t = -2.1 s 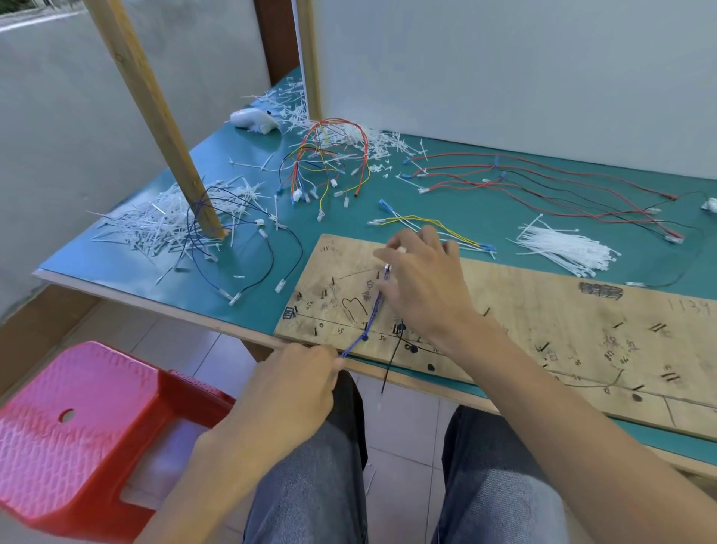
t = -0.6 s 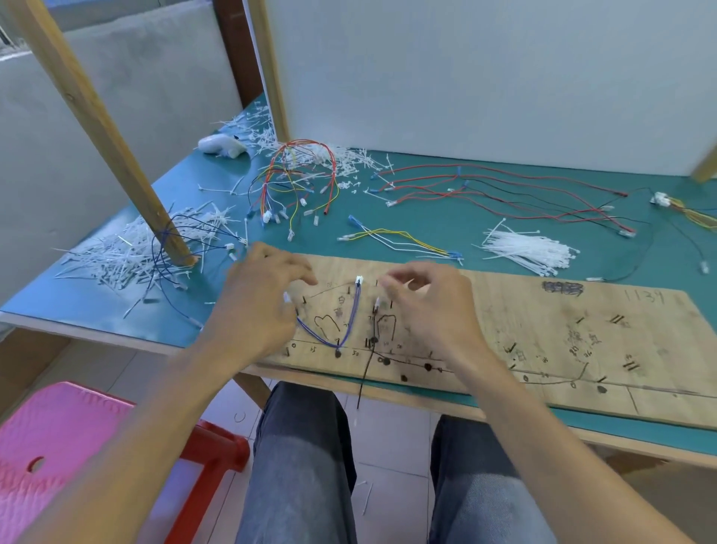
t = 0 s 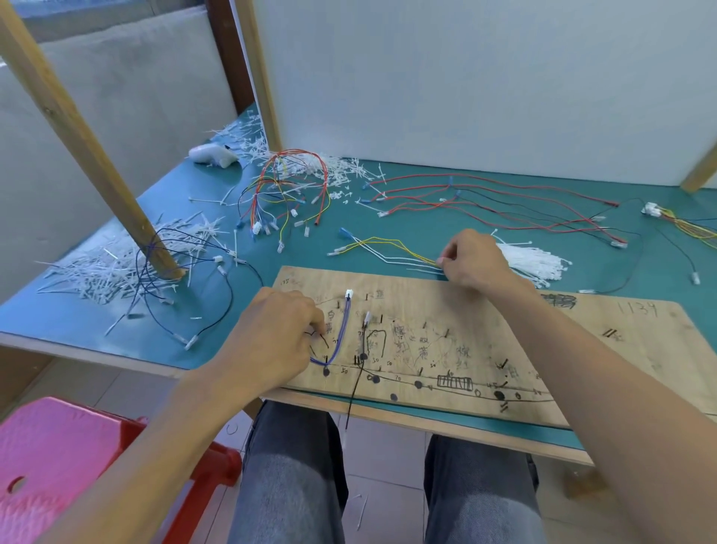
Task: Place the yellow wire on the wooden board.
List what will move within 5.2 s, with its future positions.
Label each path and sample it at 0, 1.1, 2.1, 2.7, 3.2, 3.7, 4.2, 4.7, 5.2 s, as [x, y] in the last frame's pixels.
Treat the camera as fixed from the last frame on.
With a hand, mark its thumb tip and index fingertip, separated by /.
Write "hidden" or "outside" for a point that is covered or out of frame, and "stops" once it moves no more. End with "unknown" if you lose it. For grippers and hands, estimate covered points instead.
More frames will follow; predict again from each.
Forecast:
blue wire: [330, 361] [331, 360] [310, 360] stops
yellow and white wire: [392, 245] [434, 130] [337, 352] [318, 345] [315, 363] [319, 370] [322, 369] [323, 369] [333, 340]
left hand: [299, 329]/[327, 327] [301, 328]/[327, 331] [339, 336]/[347, 355] [311, 365]/[310, 381] [306, 391]/[310, 394] [302, 403]/[308, 402] [292, 392]/[300, 403] [275, 408]/[278, 402] [299, 436]/[339, 366]
right hand: [443, 261]/[443, 267] [486, 151]/[517, 151] [344, 274]/[359, 268] [329, 291]/[335, 285] [329, 320]/[315, 305] [317, 381]/[318, 388] [326, 381]/[319, 378] [331, 394]/[327, 387] [350, 397]/[333, 387]

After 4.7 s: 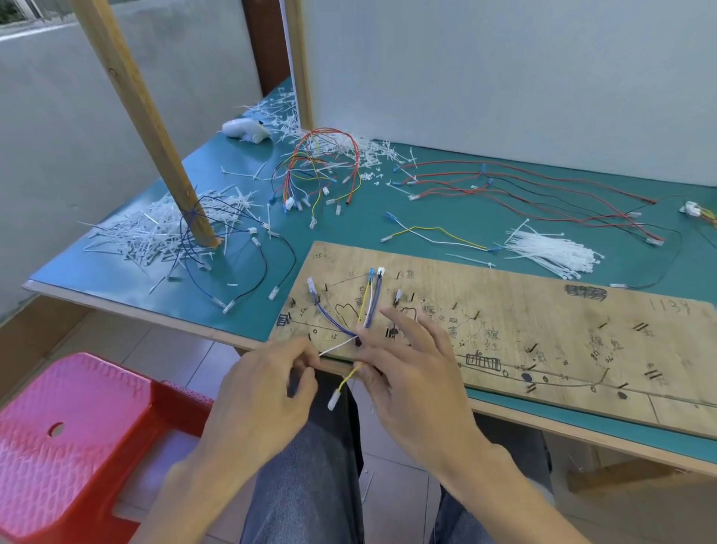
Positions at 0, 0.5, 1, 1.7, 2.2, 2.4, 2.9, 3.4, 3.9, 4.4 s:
yellow and white wire: [356, 339] [367, 312] [365, 334] [365, 336] [365, 336] [364, 338] [365, 337] [364, 337] [361, 337] [357, 335]
left hand: [310, 371]/[315, 366] [330, 400]/[371, 338] [321, 407]/[366, 338] [328, 418]/[371, 337] [340, 416]/[374, 338] [342, 409]/[375, 336] [339, 416]/[372, 343] [341, 410]/[375, 338] [335, 393]/[376, 336] [313, 356]/[313, 358]
right hand: [364, 362]/[360, 356] [383, 366]/[368, 355] [402, 324]/[411, 323] [392, 293]/[391, 288] [391, 296]/[389, 291] [389, 292]/[395, 283] [403, 303]/[397, 297] [393, 330]/[395, 337] [378, 342]/[392, 335] [348, 336]/[356, 324]

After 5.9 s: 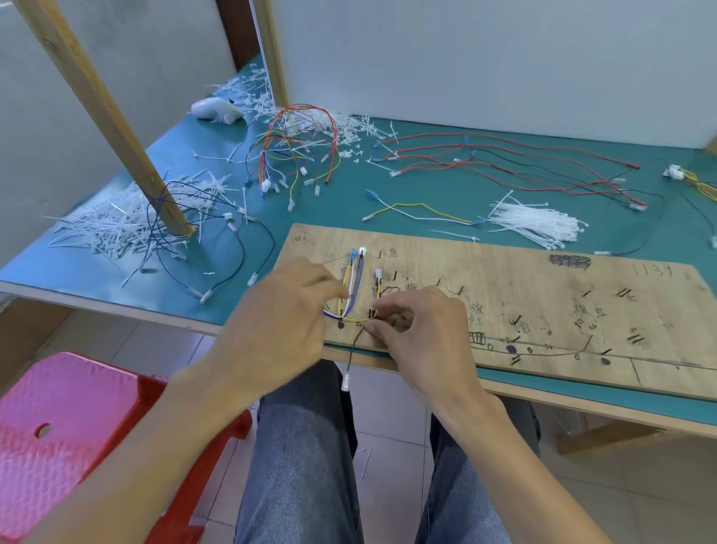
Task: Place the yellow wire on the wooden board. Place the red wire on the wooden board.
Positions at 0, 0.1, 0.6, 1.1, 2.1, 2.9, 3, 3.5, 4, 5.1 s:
red wire: [513, 142] [513, 142] [513, 142] [513, 142] [528, 139] [552, 84] [569, 76] [557, 144] [582, 265] [401, 326]
left hand: [308, 314]/[339, 301] [321, 325]/[347, 317] [306, 342]/[343, 316] [305, 342]/[341, 328] [409, 132]/[415, 139] [451, 76]/[456, 73] [470, 63]/[473, 69] [463, 158]/[465, 172] [383, 190]/[388, 206] [270, 280]/[281, 277]
right hand: [365, 321]/[372, 301] [364, 321]/[369, 304] [368, 311]/[368, 304] [399, 285]/[401, 281] [486, 218]/[513, 241] [487, 212]/[512, 240] [492, 203]/[506, 241] [624, 103]/[618, 81] [542, 285]/[505, 314] [408, 334]/[404, 338]

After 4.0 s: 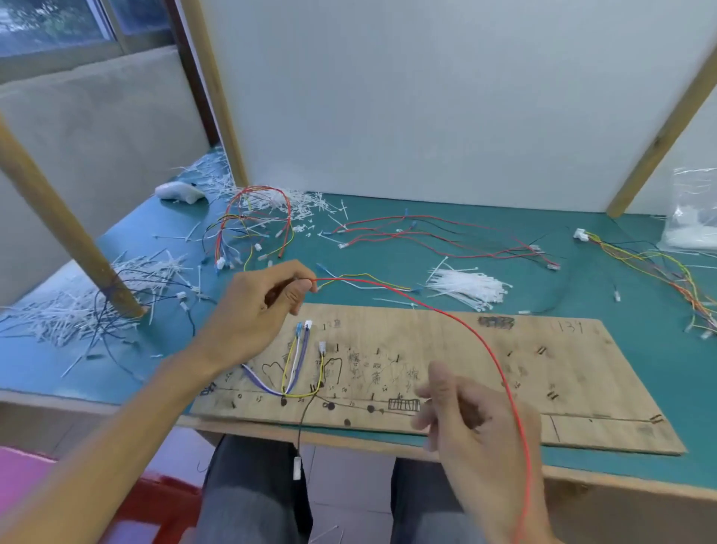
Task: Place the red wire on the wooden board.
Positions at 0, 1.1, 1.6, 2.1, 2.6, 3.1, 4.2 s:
red wire: [482, 340] [327, 412] [326, 423] [329, 432] [357, 435] [387, 421] [394, 402]
left hand: [309, 281]/[315, 294] [211, 364]/[222, 361] [207, 374]/[220, 366] [203, 371]/[221, 362] [172, 390]/[198, 358] [250, 468]/[285, 408] [282, 484]/[316, 414]
right hand: [431, 369]/[416, 392] [336, 415]/[335, 418] [337, 425]/[335, 424] [338, 432]/[340, 437] [370, 432]/[375, 444] [416, 427]/[424, 427] [453, 425]/[456, 419]

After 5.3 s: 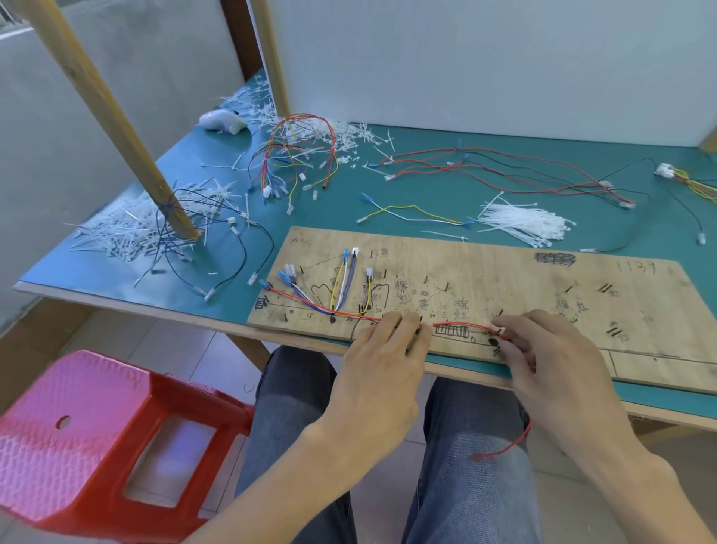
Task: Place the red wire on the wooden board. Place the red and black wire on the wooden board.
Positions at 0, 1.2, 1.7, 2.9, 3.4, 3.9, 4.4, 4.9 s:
red and black wire: [506, 155] [506, 155] [509, 151] [551, 67] [566, 47] [495, 148] [474, 172] [425, 213]
left hand: [397, 394]/[419, 336] [411, 287]/[432, 273] [414, 173]/[410, 170] [493, 60]/[517, 68] outside/[569, 1] [461, 40]/[467, 70] [374, 150]/[356, 172] [300, 206]/[280, 197]
right hand: [507, 344]/[496, 327] [483, 232]/[473, 249] [487, 232]/[479, 250] [500, 226]/[489, 242] [556, 198]/[536, 202] [702, 135]/[693, 110] outside outside

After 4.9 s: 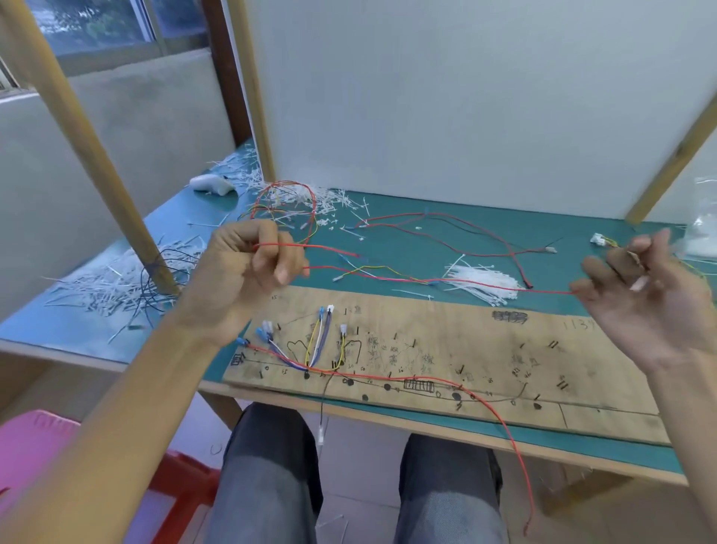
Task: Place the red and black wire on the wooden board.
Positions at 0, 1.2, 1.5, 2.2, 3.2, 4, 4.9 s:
red and black wire: [392, 278] [391, 329] [417, 323] [337, 366] [354, 355] [342, 367] [365, 382]
left hand: [280, 275]/[263, 270] [302, 242]/[327, 286] [306, 253]/[332, 286] [392, 351]/[404, 339] [252, 346]/[260, 353] [259, 353]/[262, 350] [248, 391]/[278, 365]
right hand: [655, 225]/[632, 246] [583, 284]/[604, 394] [564, 244]/[521, 244] [350, 358]/[346, 352] [379, 349]/[388, 361] [369, 361]/[369, 366] [383, 379]/[380, 386]

